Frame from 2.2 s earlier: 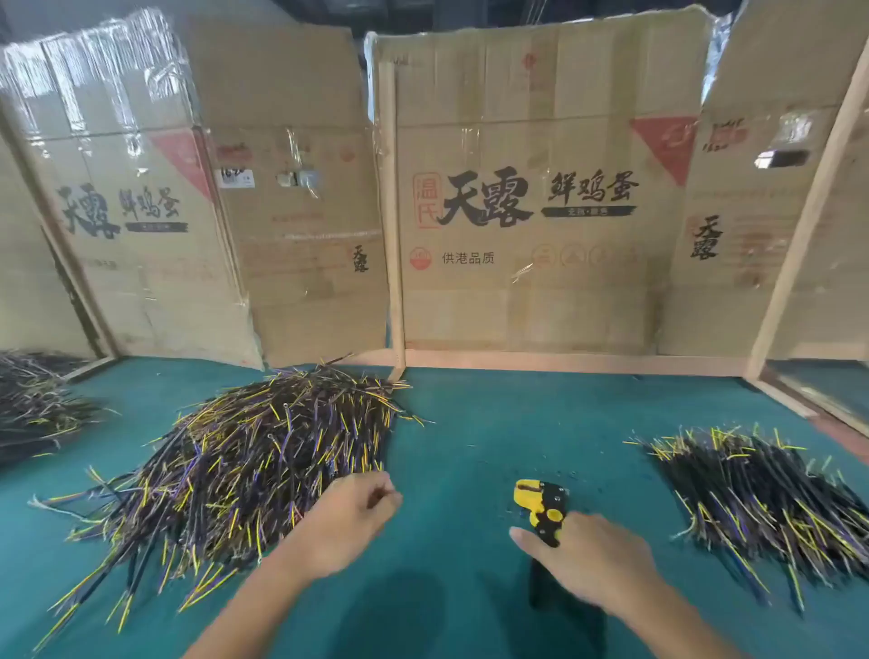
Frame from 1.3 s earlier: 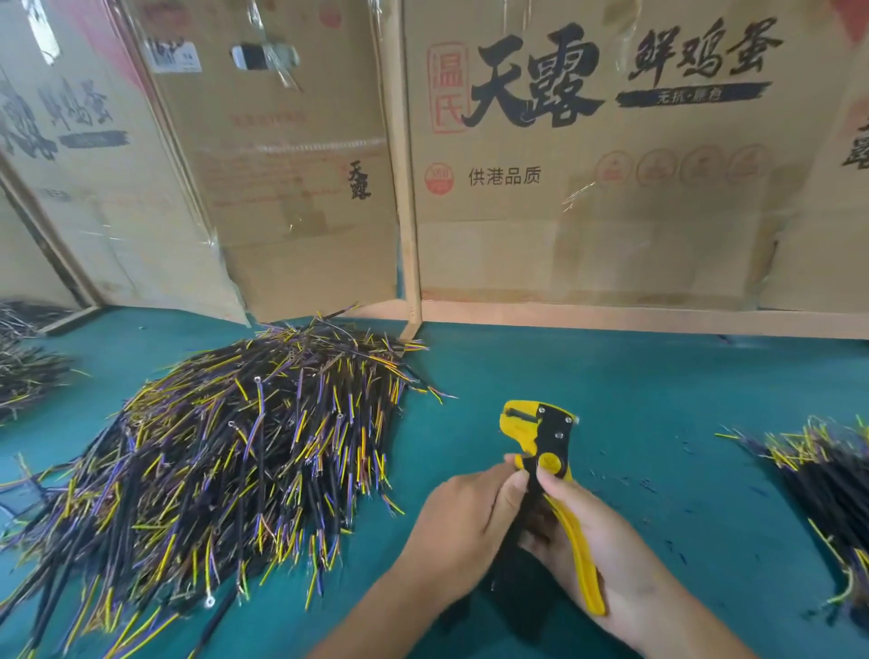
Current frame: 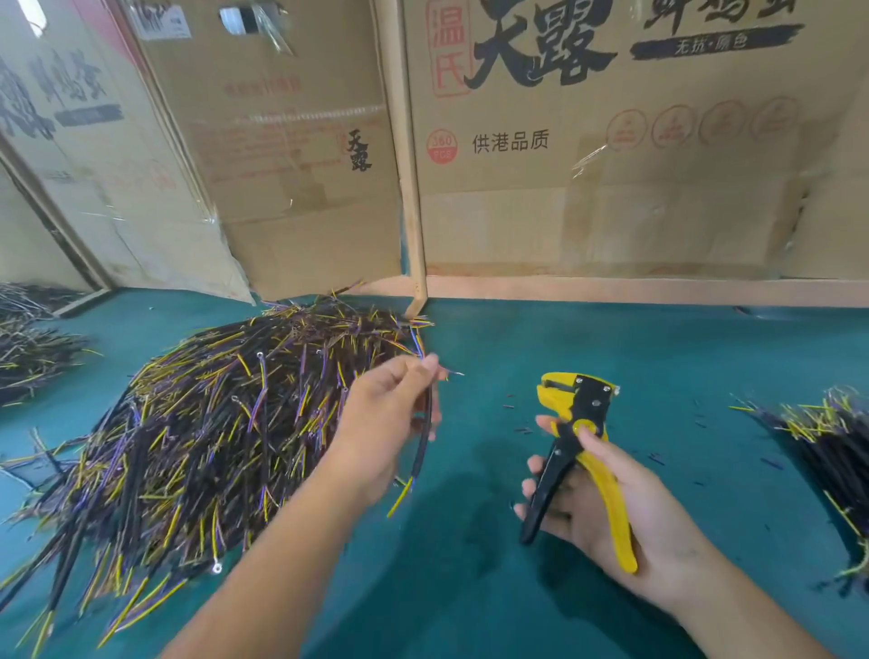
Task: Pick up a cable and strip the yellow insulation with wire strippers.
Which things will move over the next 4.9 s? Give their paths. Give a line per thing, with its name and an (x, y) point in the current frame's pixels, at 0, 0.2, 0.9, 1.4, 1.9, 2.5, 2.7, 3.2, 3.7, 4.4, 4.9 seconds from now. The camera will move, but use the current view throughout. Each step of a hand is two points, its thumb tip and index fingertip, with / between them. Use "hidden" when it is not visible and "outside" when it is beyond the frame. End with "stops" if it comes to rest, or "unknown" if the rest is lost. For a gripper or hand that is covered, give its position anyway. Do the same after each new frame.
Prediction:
yellow and black wire stripper: (581, 432) (621, 414) (592, 428) (591, 425) (591, 424) (592, 423) (594, 423) (598, 424) (607, 418) (602, 420) (590, 424)
black cable with yellow and purple wires: (425, 421) (449, 464) (464, 484) (440, 459) (434, 462) (448, 493) (437, 486) (475, 524) (466, 444) (470, 438) (463, 446)
left hand: (431, 360)/(439, 388) (462, 413)/(462, 430) (482, 414)/(474, 449) (438, 411)/(451, 409) (440, 396)/(443, 402) (428, 432)/(463, 415) (424, 483)/(458, 476) (486, 520)/(469, 513) (477, 426)/(488, 416) (474, 418)/(479, 409) (468, 405)/(469, 428)
right hand: (570, 427)/(527, 419) (600, 419)/(564, 415) (560, 453)/(544, 450) (562, 447)/(545, 444) (563, 446)/(544, 444) (564, 447)/(545, 444) (564, 444)/(546, 443) (569, 439)/(550, 442) (580, 431)/(557, 436) (575, 433)/(552, 438) (568, 446)/(545, 444)

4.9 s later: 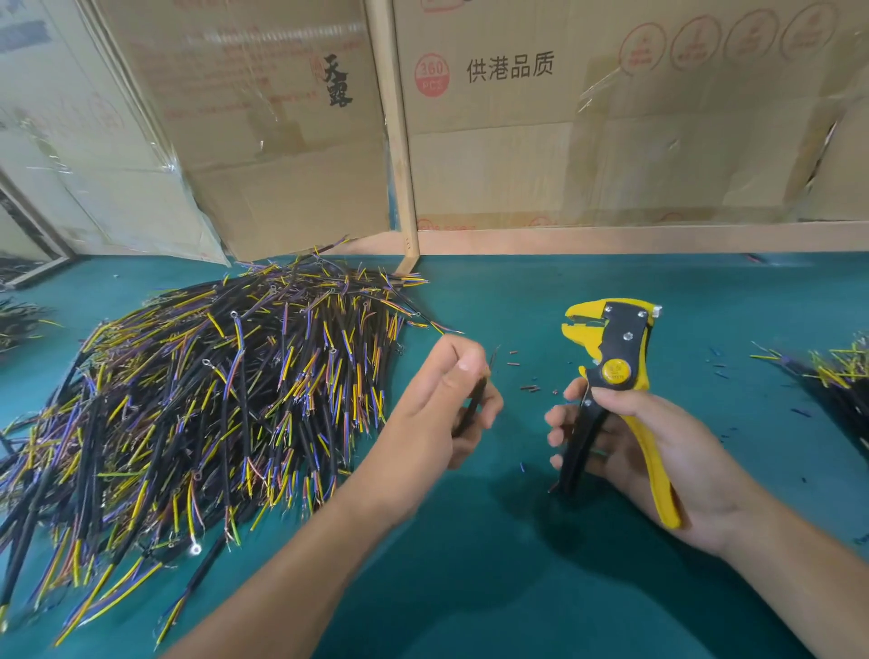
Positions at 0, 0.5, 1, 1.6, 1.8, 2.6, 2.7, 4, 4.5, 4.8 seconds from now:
yellow and black wire stripper: (615, 375) (600, 387) (599, 387) (597, 389) (596, 389) (573, 416) (571, 419) (581, 426) (616, 395) (587, 407)
black cable with yellow and purple wires: (472, 404) (463, 392) (468, 403) (469, 398) (473, 397) (457, 386) (456, 386) (466, 396) (451, 384) (464, 388)
left hand: (477, 355)/(478, 383) (487, 367)/(476, 387) (503, 389)/(487, 375) (497, 384)/(501, 370) (502, 388)/(509, 381) (489, 381)/(479, 374) (487, 379)/(478, 375) (495, 393)/(485, 375) (478, 382)/(477, 366) (487, 392)/(495, 382)
right hand: (591, 399)/(561, 399) (575, 414)/(538, 414) (574, 418)/(537, 416) (572, 417)/(536, 422) (567, 419)/(535, 421) (552, 447)/(514, 455) (550, 451)/(514, 459) (547, 435)/(549, 481) (581, 399)/(586, 450) (566, 422)/(541, 450)

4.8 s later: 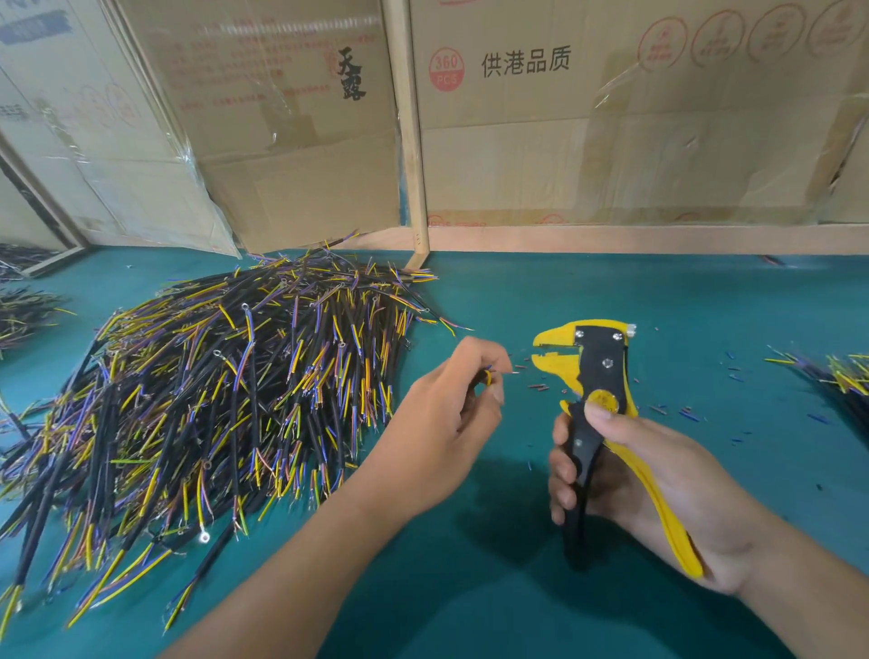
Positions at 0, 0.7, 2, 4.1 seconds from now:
yellow and black wire stripper: (599, 406) (593, 423) (608, 413) (597, 411)
black cable with yellow and purple wires: (474, 385) (466, 404) (472, 404) (476, 442)
left hand: (497, 389)/(506, 380) (497, 403)/(512, 404) (499, 402)/(485, 382) (535, 466)/(508, 473)
right hand: (577, 421)/(550, 448) (573, 443)/(547, 470) (578, 423)/(593, 480) (573, 411)/(547, 455)

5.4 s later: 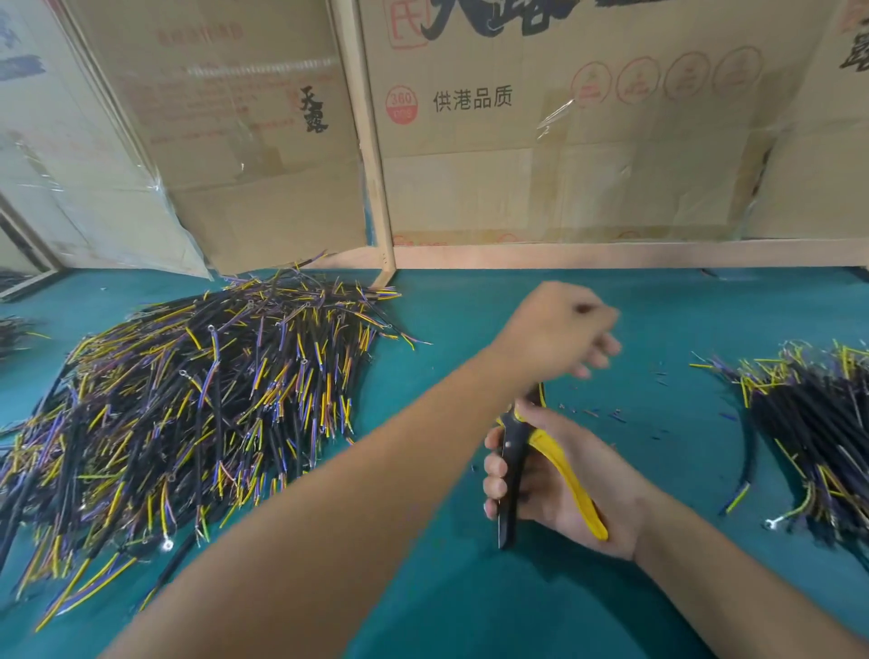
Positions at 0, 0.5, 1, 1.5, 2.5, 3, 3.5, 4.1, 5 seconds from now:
yellow and black wire stripper: (527, 435) (525, 419) (525, 419) (522, 418) (543, 403) (569, 386) (566, 387) (568, 383) (560, 386)
black cable with yellow and purple wires: hidden hidden hidden (385, 355) (428, 435) (439, 446) (426, 421) (416, 419) (410, 408)
left hand: (604, 318)/(609, 333) (374, 333)/(395, 312) (368, 309)/(383, 304) (363, 291)/(365, 291) (378, 382)/(380, 381) (465, 451)/(451, 447) (440, 367)/(446, 363) (449, 373)/(449, 360) (438, 369)/(448, 354)
right hand: (502, 408)/(487, 454) (503, 403)/(488, 451) (503, 403)/(487, 449) (503, 403)/(485, 448) (528, 385)/(503, 424) (561, 365)/(527, 395) (554, 365)/(523, 394) (555, 364)/(521, 393) (544, 376)/(509, 401)

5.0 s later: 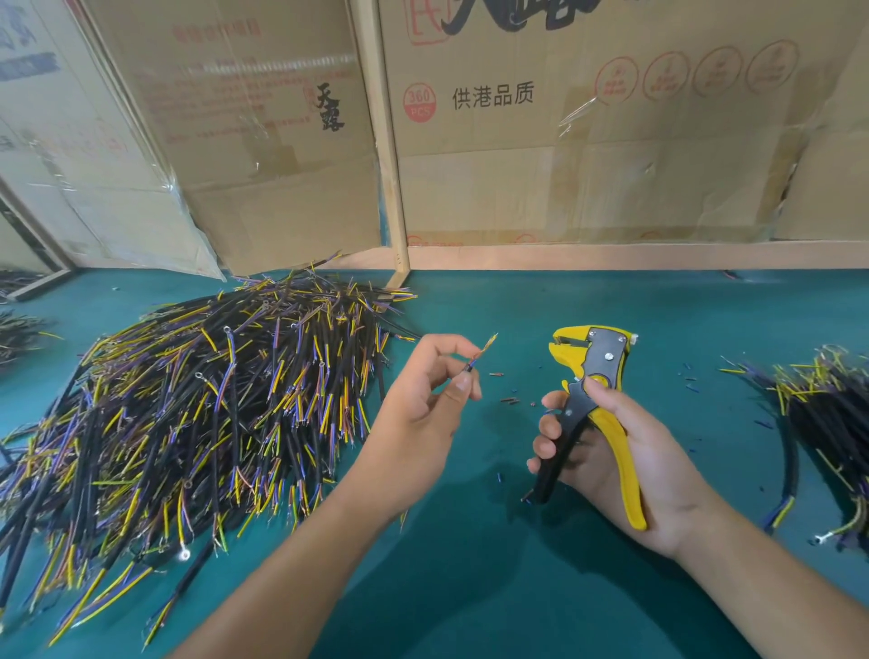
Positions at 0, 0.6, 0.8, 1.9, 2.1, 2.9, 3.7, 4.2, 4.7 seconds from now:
yellow and black wire stripper: (593, 393) (572, 404) (567, 405) (567, 406) (563, 408) (544, 430) (540, 439) (543, 439) (561, 428)
black cable with yellow and purple wires: (437, 414) (439, 402) (439, 403) (446, 403) (438, 403) (424, 395) (432, 423) (438, 434) (444, 435)
left hand: (465, 373)/(477, 358) (474, 378)/(469, 379) (470, 365)/(465, 383) (458, 366)/(477, 392) (466, 370)/(463, 399) (452, 377)/(451, 373) (464, 375)/(462, 372) (453, 379)/(473, 371) (441, 375)/(475, 371)
right hand: (576, 381)/(538, 408) (554, 400)/(519, 424) (549, 403)/(514, 424) (545, 406)/(514, 427) (535, 412)/(509, 435) (523, 447)/(490, 465) (519, 456)/(480, 475) (514, 454)/(486, 477) (522, 429)/(528, 478)

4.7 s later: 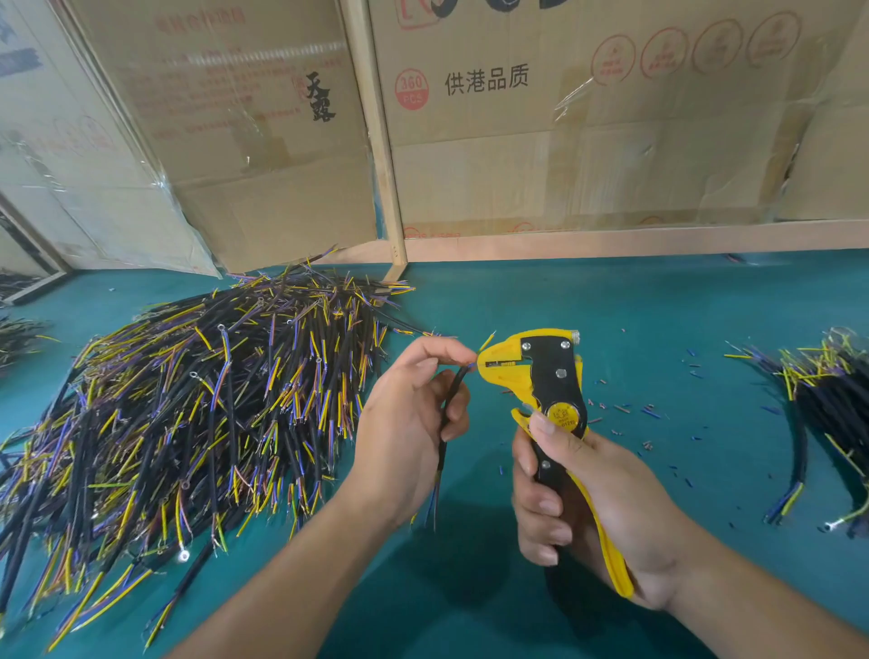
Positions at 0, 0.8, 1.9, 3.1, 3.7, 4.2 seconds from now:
yellow and black wire stripper: (562, 420) (562, 411) (552, 428) (556, 427) (564, 428) (603, 387)
black cable with yellow and purple wires: (443, 429) (433, 412) (434, 404) (438, 393) (441, 397) (431, 394)
left hand: (438, 368)/(472, 363) (439, 357)/(464, 346) (463, 364)/(467, 349) (462, 361)/(466, 341) (473, 363)/(469, 344) (467, 369)/(471, 350)
right hand: (522, 421)/(529, 471) (529, 409)/(515, 446) (525, 446)/(491, 463) (521, 453)/(480, 461) (529, 455)/(506, 475) (551, 388)/(566, 436)

